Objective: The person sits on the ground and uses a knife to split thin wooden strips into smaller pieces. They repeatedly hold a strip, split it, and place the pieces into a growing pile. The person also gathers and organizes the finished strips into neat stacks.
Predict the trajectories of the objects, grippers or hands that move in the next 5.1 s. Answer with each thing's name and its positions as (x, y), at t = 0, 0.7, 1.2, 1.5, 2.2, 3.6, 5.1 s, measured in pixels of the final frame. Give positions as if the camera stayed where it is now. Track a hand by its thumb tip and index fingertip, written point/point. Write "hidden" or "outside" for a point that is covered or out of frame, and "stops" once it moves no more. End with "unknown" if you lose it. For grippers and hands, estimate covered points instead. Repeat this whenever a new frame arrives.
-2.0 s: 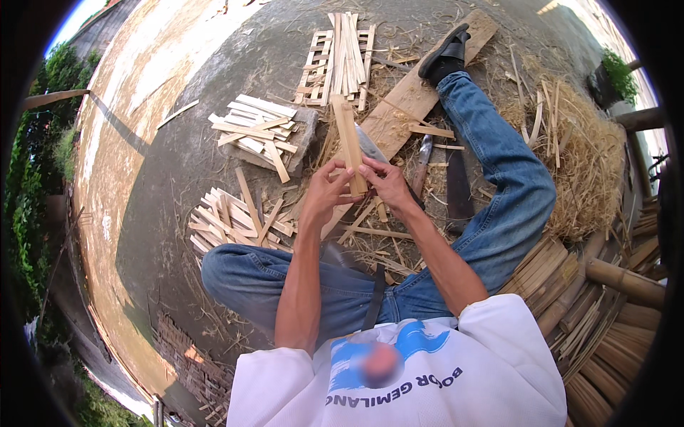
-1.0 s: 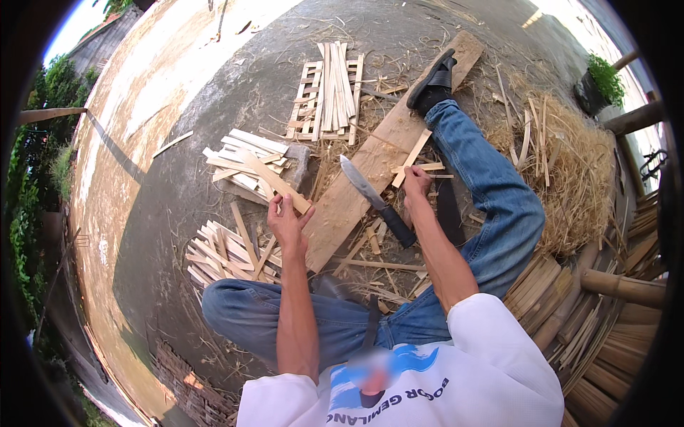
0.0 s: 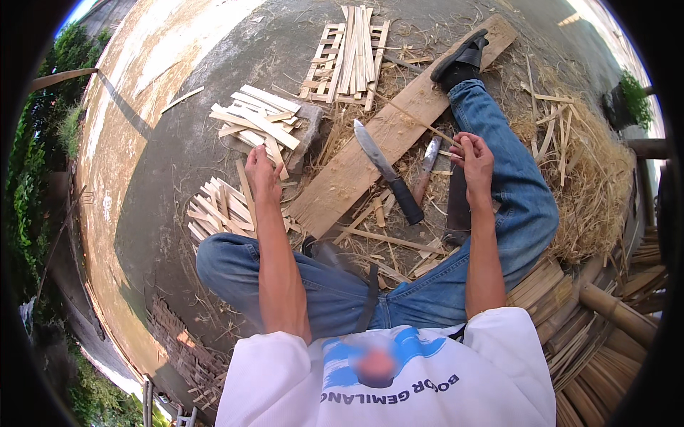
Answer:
large knife with black handle: (387, 171) (415, 157) (428, 148) (423, 143) stops
long narrow wooden scrap: (393, 240) (399, 242) (393, 237) (361, 223) (575, 94) hidden hidden
left hand: (259, 145)/(263, 147) (361, 225)/(362, 222) (365, 218)/(368, 219) (360, 205)/(362, 204) (220, 232)/(217, 234) (241, 239)/(222, 245) (320, 307)/(320, 304)
right hand: (463, 139)/(459, 137) (422, 182)/(435, 166) (428, 175)/(445, 161) (374, 215)/(373, 197) (588, 80)/(584, 76) (524, 96)/(523, 84) (330, 54)/(335, 46)

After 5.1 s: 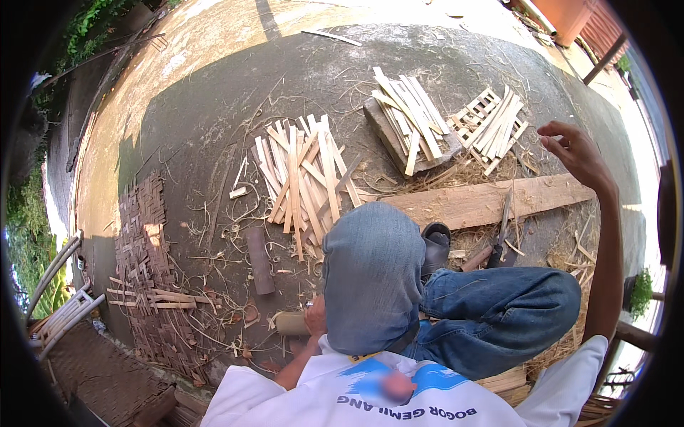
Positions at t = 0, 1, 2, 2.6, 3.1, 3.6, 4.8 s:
bunch of pale wooden strips: hidden (348, 163) (310, 167) (320, 181) (336, 178) (337, 178) (237, 222)
left hand: (330, 298)/(330, 296) (320, 268)/(311, 266) (304, 194)/(304, 196) (298, 182)/(298, 186) (300, 185)/(296, 186) (303, 186)/(297, 188) (247, 226)/(245, 228)
right hand: (546, 141)/(544, 135) (350, 177)/(355, 179) (311, 186)/(312, 190) (315, 200)/(317, 200) (334, 188)/(334, 192) (334, 191)/(332, 193) (321, 181)/(327, 175)

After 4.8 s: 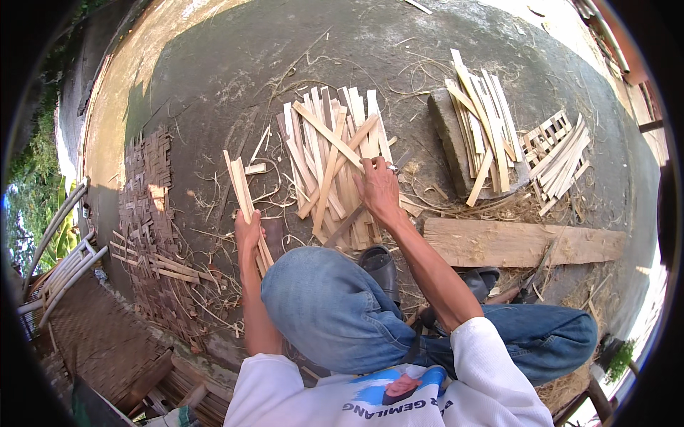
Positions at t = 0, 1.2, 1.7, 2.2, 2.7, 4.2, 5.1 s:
dark brown bamboo strip: (358, 211) (358, 211) (358, 211) (358, 211) (368, 199) (370, 184) (361, 192)
bunch of pale wooden strips: (248, 211) (247, 226) stops
bunch of pale wooden strips: (358, 160) (368, 165) (377, 170) (380, 183) (372, 182) (238, 225) (238, 225)
left hand: (259, 210)/(256, 210) (348, 198)/(340, 199) (345, 191)/(339, 192) (316, 183)/(305, 190) (303, 166)/(300, 154) (307, 185)/(298, 191) (329, 189)/(321, 189)
right hand: (357, 176)/(364, 169) (363, 187)/(365, 191) (364, 185)/(361, 193) (375, 181)/(372, 187) (360, 184)/(357, 187) (367, 201)/(370, 191) (358, 186)/(352, 195)

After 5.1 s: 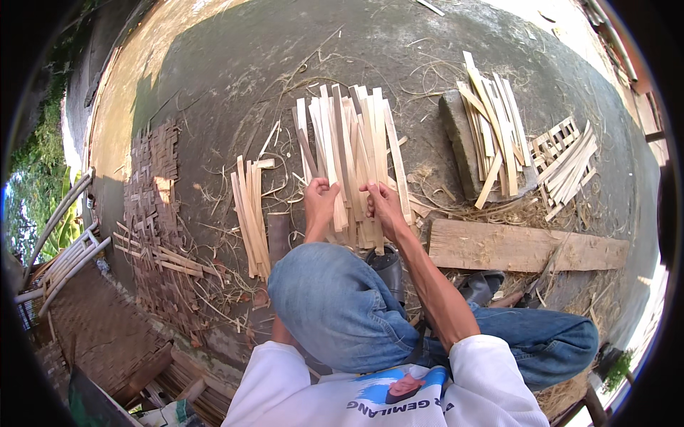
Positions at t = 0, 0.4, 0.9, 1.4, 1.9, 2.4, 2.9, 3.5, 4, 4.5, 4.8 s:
dark brown bamboo strip: (372, 187) (381, 189) (426, 163) stops
bunch of pale wooden strips: hidden (346, 175) (329, 162) (316, 166) (321, 160) (328, 158) (368, 166) (384, 175) (358, 158) (317, 169) (250, 188)
left hand: (338, 183)/(331, 183) (351, 187)/(345, 182) (338, 183)/(331, 181) (327, 184)/(323, 186) (336, 174)/(330, 175) (346, 178)/(340, 175) (371, 198)/(370, 201) (330, 190)/(325, 189) (347, 192)/(351, 191) (329, 204)/(326, 198) (266, 218)/(268, 223)
right hand: (368, 181)/(361, 190) (380, 173)/(367, 177) (390, 181)/(401, 170) (350, 190)/(365, 183) (359, 186)/(369, 180) (361, 208)/(364, 207) (369, 175)/(360, 181) (378, 181)/(377, 187) (353, 173)/(350, 185) (332, 190)/(334, 189) (355, 188)/(348, 193)

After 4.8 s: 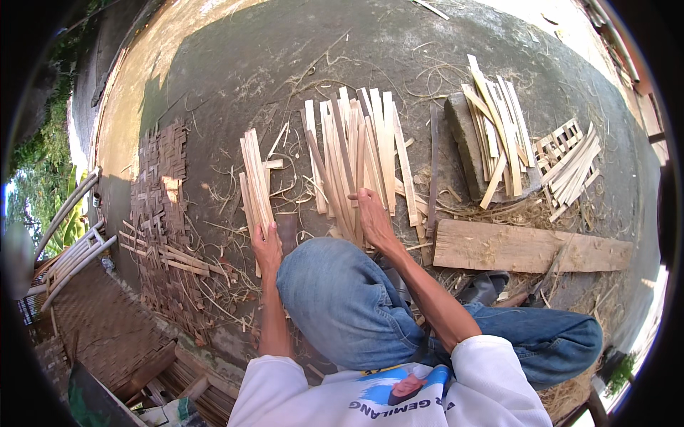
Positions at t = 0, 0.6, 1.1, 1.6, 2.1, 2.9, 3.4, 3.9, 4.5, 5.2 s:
bunch of pale wooden strips: (258, 192) (257, 215) stops
bunch of brown and pale strips: (333, 181) (331, 187) (343, 162) (342, 181) (380, 179) (392, 182) (394, 181) (392, 179) (399, 178) (335, 180)
left hand: (273, 222)/(275, 227) (320, 170)/(309, 173) (298, 160)/(302, 162) (343, 167)/(348, 171) (339, 184)/(330, 183) (345, 176)/(335, 175) (336, 176)/(332, 175) (357, 179)/(354, 173) (348, 181)/(341, 178) (345, 184)/(346, 184)
right hand: (362, 192)/(354, 197) (346, 207)/(351, 197) (366, 201)/(372, 196) (351, 218)/(357, 211) (379, 202)/(378, 209) (380, 195)/(380, 198) (383, 193)/(382, 197) (377, 195)/(379, 195) (384, 198)/(387, 194) (347, 222)/(359, 213)

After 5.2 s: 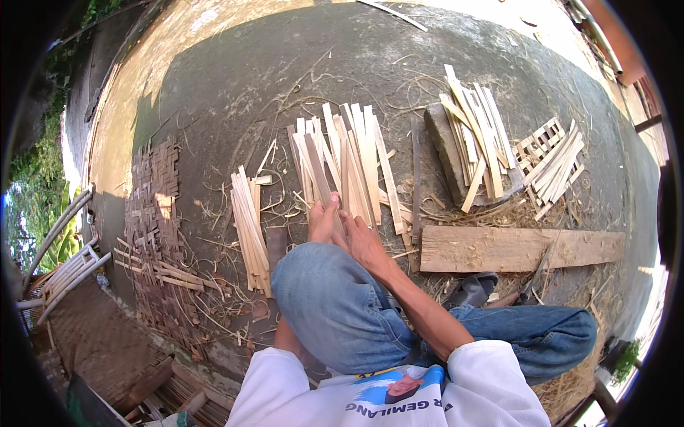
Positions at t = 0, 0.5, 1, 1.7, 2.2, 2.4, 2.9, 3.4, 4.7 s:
bunch of brown and pale strips: (324, 192) (244, 210) (247, 225) stops
small bunch of pale wooden strips: hidden (363, 182) (361, 186) (389, 185) (384, 191) (384, 194) (376, 191) (365, 195) (400, 190)
left hand: (334, 196)/(335, 196) (258, 222)/(241, 218) (347, 190)/(339, 196) (352, 194)/(345, 197) (350, 199)/(343, 199) (355, 202)/(346, 202) (349, 191)/(345, 184) (349, 187)/(359, 192) (356, 196)/(348, 195)
right hand: (337, 232)/(348, 223) (354, 213)/(367, 211) (356, 206)/(366, 202) (381, 192)/(382, 191) (380, 195)/(377, 200) (383, 196)/(375, 201) (366, 200)/(370, 202) (358, 213)/(364, 207) (391, 202)/(389, 203)

